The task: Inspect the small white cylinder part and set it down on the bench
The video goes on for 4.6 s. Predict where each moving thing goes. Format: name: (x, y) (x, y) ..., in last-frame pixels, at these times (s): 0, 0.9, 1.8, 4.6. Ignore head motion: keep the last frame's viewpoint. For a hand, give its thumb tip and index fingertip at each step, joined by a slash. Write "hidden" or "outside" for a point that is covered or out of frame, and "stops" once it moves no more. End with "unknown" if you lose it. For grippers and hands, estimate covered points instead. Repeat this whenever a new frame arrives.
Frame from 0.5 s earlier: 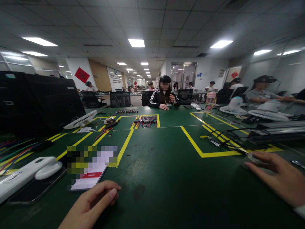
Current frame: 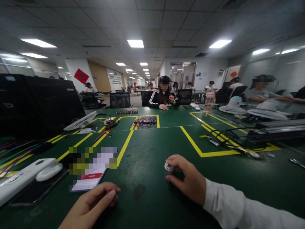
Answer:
small silver-white cylinder motor: (169, 169) (172, 168) (253, 162) hidden
left hand: (115, 190)/(119, 192) (164, 169)/(167, 165) (108, 185)/(115, 183) (111, 188)/(116, 191)
right hand: (170, 178)/(169, 165) (173, 178)/(174, 157) (250, 163)/(251, 152) unknown

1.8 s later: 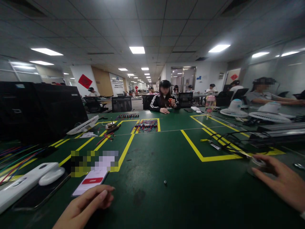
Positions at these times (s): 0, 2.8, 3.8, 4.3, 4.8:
small silver-white cylinder motor: (256, 167) hidden (174, 174) (175, 175) (203, 166)
left hand: (109, 189)/(116, 188) (112, 192)/(117, 195) (169, 178)/(169, 169) (163, 176)/(168, 173) (136, 178)/(143, 174)

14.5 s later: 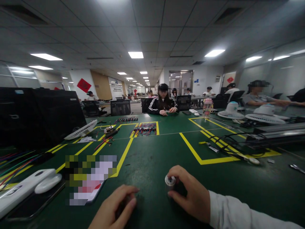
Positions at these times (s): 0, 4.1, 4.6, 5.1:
small silver-white cylinder motor: (170, 184) hidden (192, 185) (171, 188)

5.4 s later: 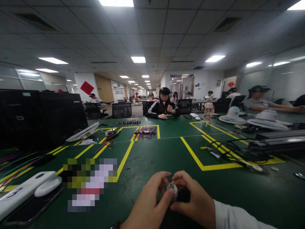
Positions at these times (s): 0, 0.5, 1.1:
left hand: (170, 189)/(172, 178) (175, 187)/(177, 191) (167, 198)/(172, 200)
right hand: (174, 210)/(172, 183) (173, 210)/(171, 190) (176, 207)/(173, 190)

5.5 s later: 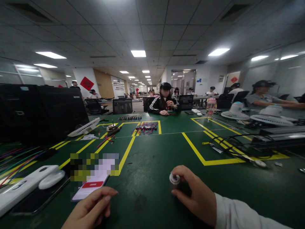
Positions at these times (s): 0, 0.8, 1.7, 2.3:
small silver-white cylinder motor: (174, 182) (176, 181) (222, 172) hidden
left hand: (113, 194)/(116, 194) (175, 172)/(179, 174) (123, 185)/(131, 184) (108, 190)/(114, 190)
right hand: (178, 193)/(174, 175) (177, 193)/(179, 177) (223, 178)/(227, 165) (228, 187)/(222, 168)

